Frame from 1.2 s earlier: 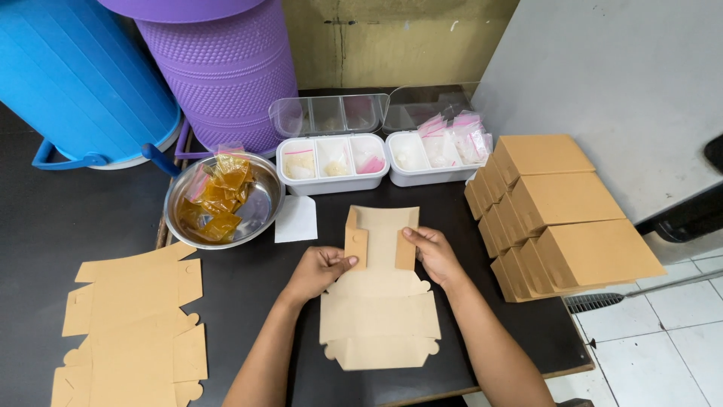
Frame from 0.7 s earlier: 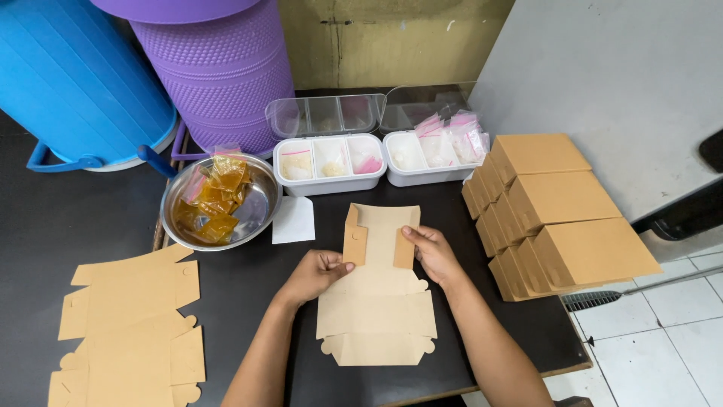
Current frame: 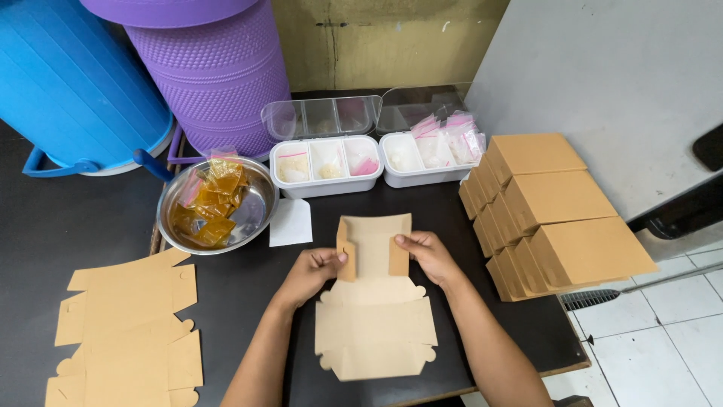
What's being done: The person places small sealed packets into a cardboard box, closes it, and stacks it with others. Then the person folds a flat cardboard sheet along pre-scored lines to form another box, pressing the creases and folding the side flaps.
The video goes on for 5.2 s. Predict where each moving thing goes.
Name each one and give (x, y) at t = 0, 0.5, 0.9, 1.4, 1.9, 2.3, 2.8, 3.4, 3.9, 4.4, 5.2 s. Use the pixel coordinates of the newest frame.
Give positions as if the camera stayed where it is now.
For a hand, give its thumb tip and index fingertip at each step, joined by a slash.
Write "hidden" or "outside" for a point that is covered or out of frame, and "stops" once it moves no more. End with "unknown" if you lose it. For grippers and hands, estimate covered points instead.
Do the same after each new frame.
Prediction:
brown die-cut cardboard box sheet: (374, 293) (374, 289) (365, 262) (364, 273) (364, 264) (360, 263) (363, 262) (365, 261) (364, 262) (372, 256) (370, 266)
left hand: (351, 258)/(356, 265) (362, 277)/(363, 264) (340, 254)/(339, 242) (343, 255)/(342, 246) (343, 247)/(339, 238) (341, 246)/(336, 237) (343, 249)/(339, 242) (341, 250)/(338, 244) (343, 251)/(340, 243) (340, 256)/(341, 235) (346, 262)/(343, 262)
right hand: (395, 236)/(390, 241) (398, 230)/(393, 238) (416, 227)/(394, 229) (389, 260)/(395, 260) (387, 256)/(393, 252) (383, 264)/(389, 256) (382, 259)/(391, 257) (387, 246)/(394, 252) (385, 251)/(394, 255) (389, 251)/(396, 251) (387, 255)/(391, 260)

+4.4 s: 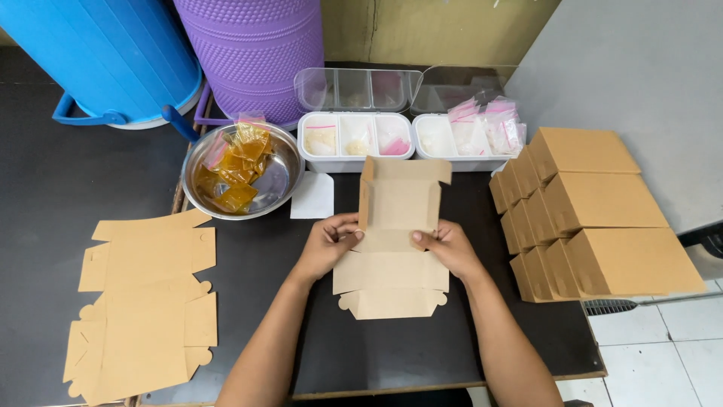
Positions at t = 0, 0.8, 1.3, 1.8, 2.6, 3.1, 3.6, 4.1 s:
brown die-cut cardboard box sheet: (395, 241) (393, 250) (395, 248) (397, 245) (397, 245) (396, 242) (392, 252) (377, 235)
left hand: (364, 237)/(367, 216) (369, 244)/(365, 243) (375, 243)/(371, 248) (373, 251)/(370, 250) (342, 223)/(344, 230) (368, 237)/(369, 240) (376, 236)/(373, 227) (351, 212)/(349, 219)
right hand: (413, 237)/(420, 238) (411, 241)/(415, 247) (409, 235)/(413, 243) (412, 233)/(414, 240) (415, 235)/(416, 241) (411, 232)/(412, 238) (412, 243)/(414, 247) (428, 223)/(406, 227)

